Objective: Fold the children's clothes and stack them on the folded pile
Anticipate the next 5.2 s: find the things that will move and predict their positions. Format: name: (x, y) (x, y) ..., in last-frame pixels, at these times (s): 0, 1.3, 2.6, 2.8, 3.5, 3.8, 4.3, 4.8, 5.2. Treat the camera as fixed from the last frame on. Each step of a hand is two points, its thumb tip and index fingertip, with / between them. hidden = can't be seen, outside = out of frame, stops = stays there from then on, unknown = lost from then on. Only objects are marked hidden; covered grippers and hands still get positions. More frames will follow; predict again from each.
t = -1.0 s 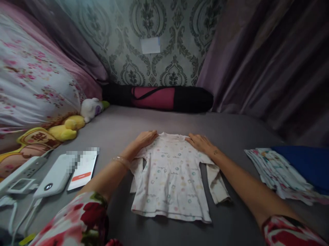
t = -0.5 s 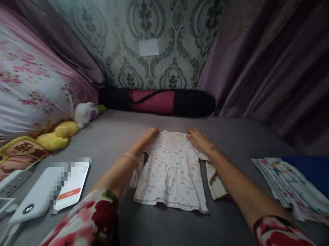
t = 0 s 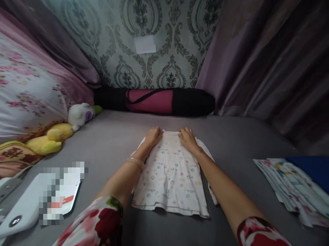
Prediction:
white patterned long-sleeved child's shirt: (171, 169) (173, 168) (167, 165) (167, 165) (168, 164) (169, 164) (171, 167) (175, 164) (173, 164)
left hand: (163, 132)/(161, 133) (180, 146)/(182, 143) (203, 151)/(199, 141) (201, 152)/(200, 143) (202, 153)/(200, 143) (203, 153)/(200, 143) (138, 153)/(137, 150) (139, 163)/(136, 166) (128, 153)/(126, 153)
right hand: (180, 135)/(179, 132) (224, 178)/(232, 187) (247, 156)/(242, 156) (230, 151)/(224, 147) (216, 155)/(217, 148) (229, 159)/(229, 151) (223, 153)/(226, 147) (151, 144)/(149, 138) (147, 146)/(148, 138)

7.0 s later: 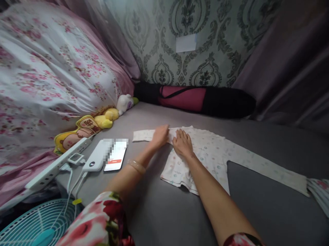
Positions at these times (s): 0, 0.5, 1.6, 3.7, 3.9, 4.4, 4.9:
white patterned long-sleeved child's shirt: (198, 157) (197, 157) (196, 160) (195, 163) (195, 163) (198, 166) (196, 163)
left hand: (167, 130)/(168, 129) (162, 135)/(159, 130) (164, 170)/(158, 172) (170, 144)/(168, 145) (169, 143)/(169, 143) (174, 145)/(173, 144) (192, 154)/(189, 144)
right hand: (175, 139)/(177, 130) (175, 138)/(177, 130) (227, 194)/(232, 203) (175, 163)/(177, 151) (171, 163)/(174, 149) (170, 205)/(161, 191) (204, 158)/(204, 147)

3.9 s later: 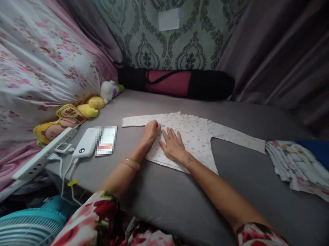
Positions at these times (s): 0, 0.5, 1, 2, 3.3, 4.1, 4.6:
left hand: (158, 125)/(158, 126) (162, 127)/(162, 126) (179, 133)/(177, 125) (173, 145)/(173, 141) (182, 122)/(179, 116) (180, 151)/(179, 139) (179, 164)/(181, 150)
right hand: (160, 142)/(163, 130) (159, 171)/(152, 164) (190, 135)/(190, 127) (198, 158)/(191, 153) (186, 122)/(188, 116) (185, 151)/(184, 139) (187, 165)/(183, 151)

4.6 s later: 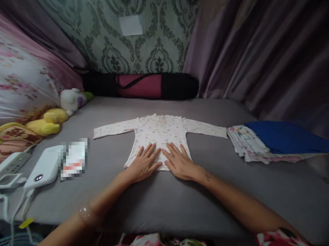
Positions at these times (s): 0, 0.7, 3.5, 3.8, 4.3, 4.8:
left hand: (160, 164)/(161, 150) (153, 136)/(148, 138) (155, 120)/(152, 118) (150, 118)/(150, 120) (148, 120)/(148, 117) (146, 122)/(148, 118)
right hand: (167, 163)/(163, 151) (192, 138)/(186, 137) (170, 119)/(168, 117) (173, 122)/(179, 116) (172, 123)/(179, 117) (167, 125)/(173, 118)

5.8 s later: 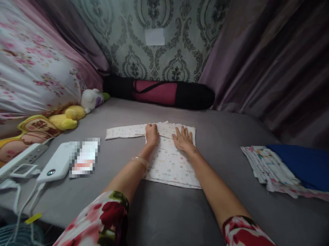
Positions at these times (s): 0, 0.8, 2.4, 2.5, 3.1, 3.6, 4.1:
left hand: (155, 128)/(157, 128) (151, 128)/(154, 125) (110, 112)/(108, 112) (112, 108)/(110, 108) (136, 100)/(136, 98) (165, 106)/(167, 107) (160, 129)/(158, 126)
right hand: (173, 134)/(176, 128) (158, 133)/(157, 127) (144, 133)/(151, 125) (141, 134)/(151, 125) (145, 139)/(151, 123) (189, 123)/(175, 126) (186, 125)/(183, 124)

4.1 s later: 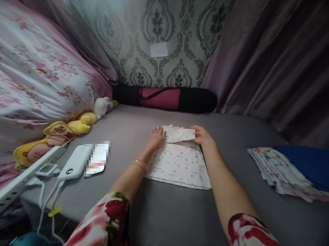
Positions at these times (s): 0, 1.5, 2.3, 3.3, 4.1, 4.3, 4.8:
left hand: (165, 132)/(163, 129) (172, 137)/(167, 130) (169, 134)/(166, 129) (172, 133)/(171, 127) (169, 158)/(171, 147) (164, 159)/(166, 148) (149, 177)/(156, 172)
right hand: (190, 127)/(187, 127) (179, 139)/(182, 131) (187, 136)/(191, 130) (183, 132)/(184, 126) (188, 156)/(186, 145) (191, 161)/(188, 149) (210, 195)/(201, 180)

